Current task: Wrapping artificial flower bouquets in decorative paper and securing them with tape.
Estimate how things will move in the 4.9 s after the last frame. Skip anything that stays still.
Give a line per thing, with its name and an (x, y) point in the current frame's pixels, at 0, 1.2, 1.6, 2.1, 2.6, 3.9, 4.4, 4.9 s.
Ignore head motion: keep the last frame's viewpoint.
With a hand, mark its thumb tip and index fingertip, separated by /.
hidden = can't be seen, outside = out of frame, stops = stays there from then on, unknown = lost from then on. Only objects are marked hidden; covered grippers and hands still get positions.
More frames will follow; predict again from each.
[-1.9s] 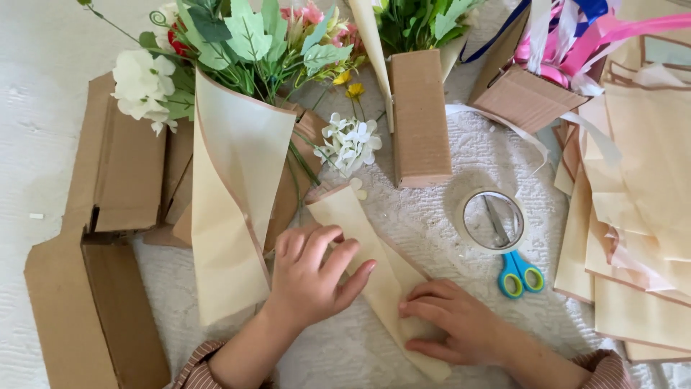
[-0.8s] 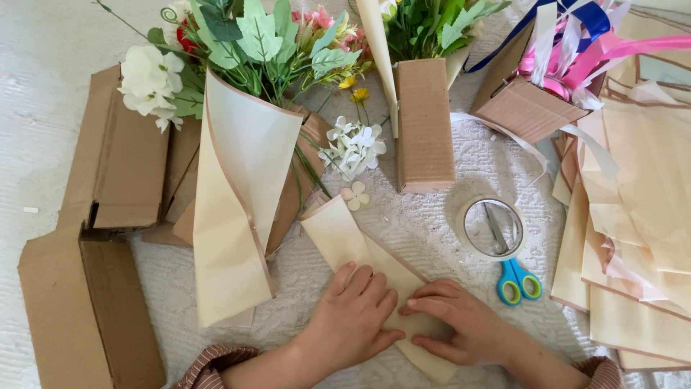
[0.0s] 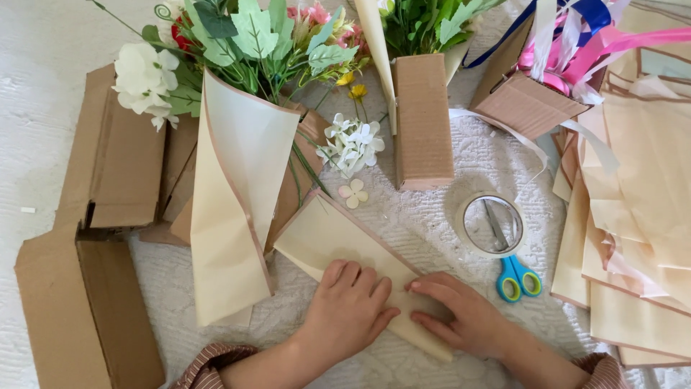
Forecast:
folded cream wrapping paper sheet: (356, 254) (362, 246) (362, 246) (361, 246) (359, 253) (332, 206) (332, 210) (306, 224)
flower bouquet in cardboard box: (420, 80) (420, 80) (420, 80) (420, 80) (420, 80) (443, 106) (458, 125) (513, 97)
left hand: (398, 309)/(377, 292) (397, 316)/(381, 298) (397, 314)/(381, 298) (395, 314)/(382, 293) (394, 324)/(380, 297) (369, 225)/(355, 255) (379, 234)/(352, 208) (378, 210)/(340, 181)
right hand: (416, 319)/(410, 287) (432, 282)/(427, 277) (414, 281)/(419, 282) (404, 271)/(417, 246) (418, 259)/(429, 233) (466, 239)/(438, 193) (483, 259)/(442, 220) (483, 275)/(470, 213)

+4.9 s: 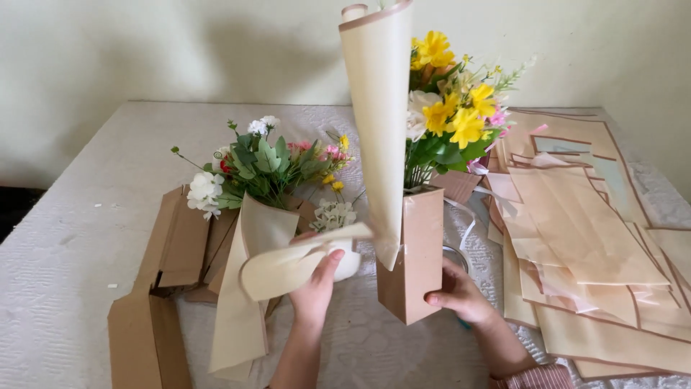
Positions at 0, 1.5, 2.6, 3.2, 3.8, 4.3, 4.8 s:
folded cream wrapping paper sheet: (297, 265) (301, 179) (293, 205) (309, 232) (319, 233) (315, 236) (321, 244)
flower bouquet in cardboard box: (412, 178) (397, 173) (396, 176) (405, 200) (411, 198) stops
left hand: (341, 251)/(317, 237) (355, 223)/(333, 195) (354, 243)/(354, 206) (347, 261)/(347, 242) (345, 296)/(351, 272) (363, 260)/(363, 233) (375, 267)/(366, 230)
right hand: (430, 299)/(419, 259) (388, 293)/(412, 248) (383, 296)/(406, 250) (377, 292)/(396, 260) (377, 291)/(401, 250) (378, 293)/(396, 259) (381, 292)/(394, 258)

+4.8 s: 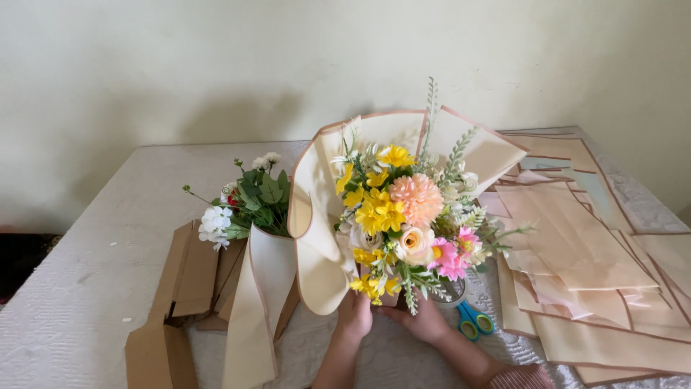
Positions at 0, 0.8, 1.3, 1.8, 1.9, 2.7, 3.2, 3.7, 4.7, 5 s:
folded cream wrapping paper sheet: (322, 265) (398, 196) (397, 207) (372, 210) (355, 219) (257, 236) (263, 252) (267, 258) (359, 209) (358, 217)
flower bouquet in cardboard box: (405, 221) (370, 254) (365, 255) (381, 242) (387, 218) (380, 226) (380, 219) (382, 219) (373, 255) (370, 259)
left hand: (372, 283)/(363, 250) (363, 277)/(346, 253) (362, 285)/(341, 258) (353, 278)/(338, 253) (345, 276)/(336, 248) (347, 341)/(349, 321) (345, 364)/(341, 340) (345, 307)/(336, 280) (365, 282)/(353, 256) (370, 281)/(358, 253)
right hand: (382, 311)/(393, 277) (403, 347)/(386, 308) (400, 351)/(381, 315) (388, 342)/(380, 300) (380, 338)/(383, 288) (374, 325)/(393, 298) (377, 326)/(400, 295) (377, 325)/(400, 288) (407, 360)/(379, 329) (411, 350)/(383, 329)

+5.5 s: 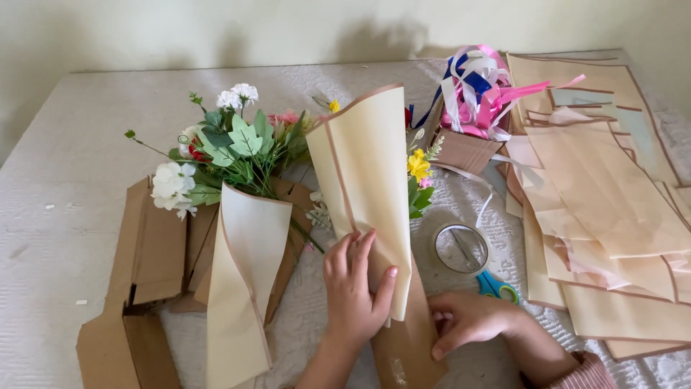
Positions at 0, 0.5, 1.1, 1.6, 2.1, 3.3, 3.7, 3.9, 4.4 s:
folded cream wrapping paper sheet: (369, 189) (369, 192) (375, 191) (377, 183) (374, 187) (429, 193) (424, 192) (421, 191) (400, 188)
roll of clear tape: (461, 250) (461, 250) (458, 240) (452, 245) (442, 282) (430, 314) stops
left hand: (392, 269)/(373, 234) (398, 277)/(378, 242) (405, 278)/(398, 261) (420, 293)/(414, 269) (439, 310)/(420, 271) (447, 349)/(431, 279) (449, 349)/(430, 280) (446, 351)/(433, 281) (445, 339)/(433, 274)
right hand: (434, 356)/(415, 335) (443, 294)/(460, 291) (452, 268)/(450, 258) (466, 275)/(456, 251) (457, 315)/(433, 275) (434, 328)/(426, 303) (439, 319)/(433, 316) (444, 322)/(438, 320) (456, 328)/(448, 324)

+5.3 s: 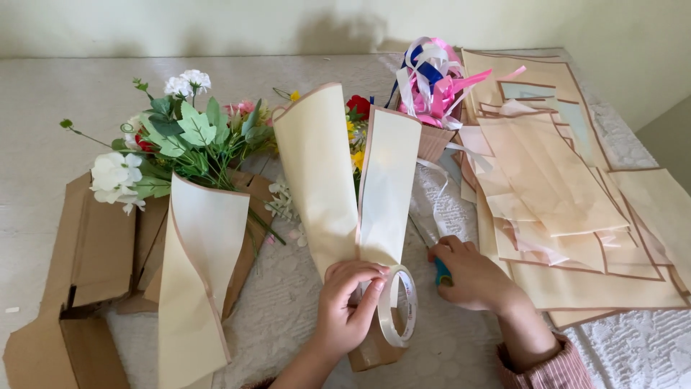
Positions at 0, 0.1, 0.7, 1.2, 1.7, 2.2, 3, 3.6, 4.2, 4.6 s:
folded cream wrapping paper sheet: (387, 189) (384, 190) (391, 182) (388, 183) (383, 188) (382, 189) (382, 194) (395, 202) (396, 208) (397, 209)
blue-handled scissors: (439, 266) (439, 265) (463, 259) (477, 293) (459, 307) (454, 308) (425, 261) (411, 262) (427, 264) (467, 302)
left hand: (381, 280)/(384, 280) (379, 279)/(382, 279) (376, 277)/(379, 275) (378, 277)/(380, 275) (386, 282)/(388, 283) (387, 283)/(389, 283) (385, 283)/(388, 286) (366, 281)/(372, 284) (400, 309)/(386, 269) (400, 308)/(386, 269)
right hand: (444, 286)/(430, 262) (445, 287)/(431, 263) (477, 279)/(475, 261) (512, 350)/(483, 289) (481, 359)/(460, 309) (470, 349)/(459, 311) (410, 287)/(426, 257) (393, 280)/(414, 257) (416, 295)/(427, 263) (493, 353)/(466, 308)

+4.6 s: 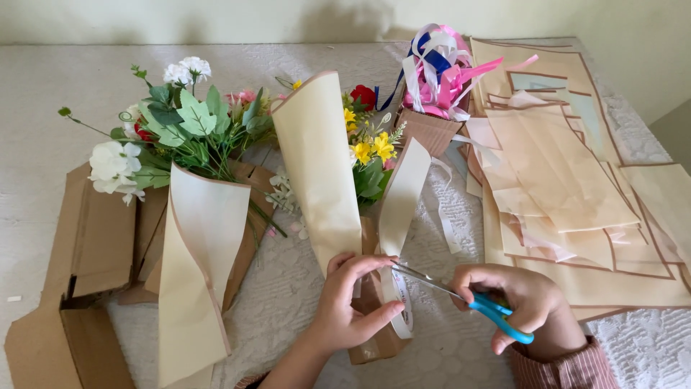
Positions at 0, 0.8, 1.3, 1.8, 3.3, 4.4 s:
folded cream wrapping paper sheet: (402, 203) (402, 203) (401, 203) (399, 205) (408, 210) (385, 224)
roll of clear tape: (396, 301) (399, 303) (401, 303) (408, 297) (454, 262) (454, 262)
blue-handled scissors: (473, 299) (459, 301) (458, 299) (471, 274) (436, 224) (436, 224)
left hand: (403, 304)/(389, 264) (408, 311)/(395, 276) (407, 307)/(396, 274) (403, 298)/(387, 255) (396, 295)/(392, 262) (354, 267)/(338, 248)
right hand: (499, 351)/(472, 304) (484, 347)/(462, 310) (472, 339)/(460, 310) (470, 315)/(460, 278) (400, 298)/(404, 272) (404, 258)/(409, 234)

